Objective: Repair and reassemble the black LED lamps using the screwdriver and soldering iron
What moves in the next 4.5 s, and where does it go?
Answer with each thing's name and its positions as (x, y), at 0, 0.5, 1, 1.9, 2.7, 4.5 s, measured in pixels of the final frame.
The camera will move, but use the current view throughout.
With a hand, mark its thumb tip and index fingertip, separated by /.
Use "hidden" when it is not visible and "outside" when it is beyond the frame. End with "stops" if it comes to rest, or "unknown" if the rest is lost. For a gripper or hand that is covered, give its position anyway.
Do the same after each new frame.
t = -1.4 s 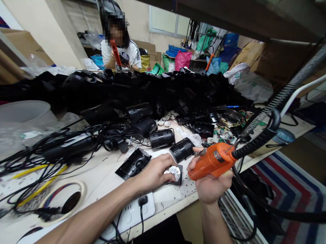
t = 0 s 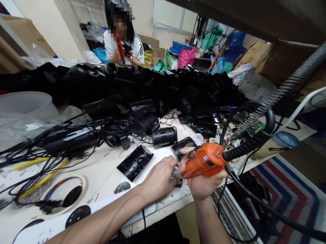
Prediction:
orange electric screwdriver: (204, 161) (205, 162) (207, 160) (197, 157) (184, 153) hidden
white round LED lens module: (176, 172) (173, 170) (173, 170) (169, 170) hidden (172, 170)
left hand: (176, 178)/(178, 173) (176, 175)/(174, 171) (176, 176)/(173, 171) (174, 177)/(173, 169) (176, 176)/(177, 167) (176, 178)/(176, 169)
right hand: (227, 163)/(187, 154) (223, 167)/(192, 158) (229, 168)/(190, 151) (215, 162)/(179, 149) (201, 159)/(164, 160) unknown

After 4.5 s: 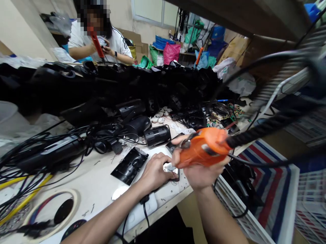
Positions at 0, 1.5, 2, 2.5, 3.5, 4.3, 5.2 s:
white round LED lens module: (169, 167) (169, 168) (172, 170) (160, 159) (162, 165) (164, 165) (165, 169)
left hand: (174, 174)/(172, 166) (175, 175)/(172, 169) (172, 174)/(172, 172) (163, 163)/(165, 152) (153, 179)/(165, 157) (164, 171)/(165, 156) (165, 177)/(164, 159)

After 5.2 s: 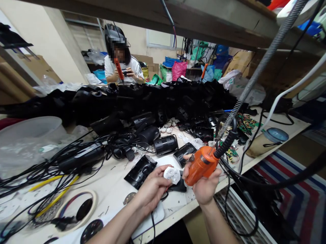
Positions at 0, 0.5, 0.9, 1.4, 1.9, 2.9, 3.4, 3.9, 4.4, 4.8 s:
orange electric screwdriver: (202, 165) (202, 165) (208, 165) (222, 173) (220, 172) (220, 171) (211, 161) (207, 161) (204, 159) (200, 159)
white round LED lens module: (172, 176) (172, 175) (174, 173) (180, 178) (179, 181) (180, 178) (179, 177) stops
left hand: (172, 184)/(172, 167) (172, 182)/(173, 166) (176, 179)/(175, 165) (177, 185)/(184, 176) (180, 179)/(187, 175) (178, 177)/(188, 175) (178, 182)/(183, 174) (179, 183)/(183, 174) (178, 183)/(182, 174) (179, 180)/(182, 175)
right hand: (220, 171)/(187, 160) (221, 171)/(187, 159) (230, 172)/(191, 158) (248, 181)/(201, 162) (248, 180)/(201, 163) (241, 175)/(199, 163) (228, 166)/(194, 154) (224, 168)/(192, 153) (219, 164)/(191, 153) (216, 161)/(189, 156)

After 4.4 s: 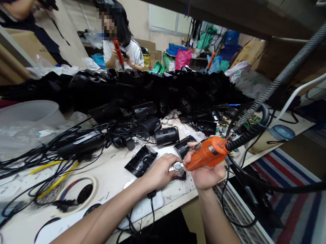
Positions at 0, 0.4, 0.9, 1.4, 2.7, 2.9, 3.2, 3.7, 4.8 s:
orange electric screwdriver: (208, 153) (204, 152) (205, 156) (196, 152) (220, 158) (215, 161) (213, 158) (215, 159) (206, 157)
left hand: (178, 174)/(182, 166) (178, 171)/(182, 167) (179, 169)/(178, 166) (177, 171)/(178, 165) (179, 181)/(183, 165) (178, 177)/(182, 168) (178, 174)/(182, 169) stops
right hand: (225, 159)/(194, 146) (221, 156)/(192, 149) (226, 164)/(195, 146) (213, 153)/(181, 144) (245, 165)/(204, 148) (236, 169)/(202, 151) (232, 166)/(196, 150) (236, 167)/(198, 150) (227, 162)/(189, 151)

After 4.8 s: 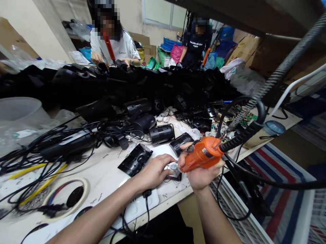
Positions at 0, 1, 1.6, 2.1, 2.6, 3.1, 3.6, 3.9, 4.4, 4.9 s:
orange electric screwdriver: (202, 155) (191, 154) (183, 149) (213, 162) (204, 160) (204, 160) (200, 155) (188, 147) (179, 150) (179, 151)
white round LED lens module: (173, 167) (168, 167) (166, 167) (175, 168) (175, 167) (158, 153) (163, 154) (162, 153) (160, 152) (159, 154)
left hand: (173, 171)/(175, 169) (170, 172)/(175, 167) (171, 171)/(175, 165) (176, 173)/(179, 166) (176, 172)/(174, 172) (157, 156)/(159, 146) (160, 158)/(161, 148) (159, 156)/(159, 145) stops
right hand: (222, 160)/(184, 149) (210, 160)/(173, 148) (205, 151)/(170, 149) (238, 170)/(193, 154) (225, 164)/(186, 152) (227, 167)/(188, 151) (200, 160)/(182, 145) (169, 156)/(176, 146) (163, 161)/(170, 144) (162, 162)/(169, 145)

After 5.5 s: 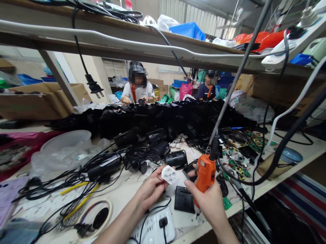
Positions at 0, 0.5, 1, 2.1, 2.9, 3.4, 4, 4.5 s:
orange electric screwdriver: (205, 176) (206, 177) (217, 178) (220, 177) (218, 180) (218, 179) (218, 170) (206, 153)
white round LED lens module: (169, 174) (167, 175) (183, 189) (186, 197) (192, 200) (191, 193) (190, 193) (188, 193)
left hand: (167, 179)/(168, 167) (166, 179)/(166, 167) (184, 184)/(182, 180) (184, 193)/(187, 194) (188, 197)/(191, 200) (189, 194)/(190, 198) (187, 194)/(189, 201) (187, 192)/(192, 187)
right hand: (187, 178)/(193, 167) (188, 178)/(193, 171) (199, 179)/(203, 176) (199, 180)/(203, 179) (198, 182)/(203, 180) (198, 183)/(203, 180) (199, 174)/(205, 172) (200, 175)/(206, 163)

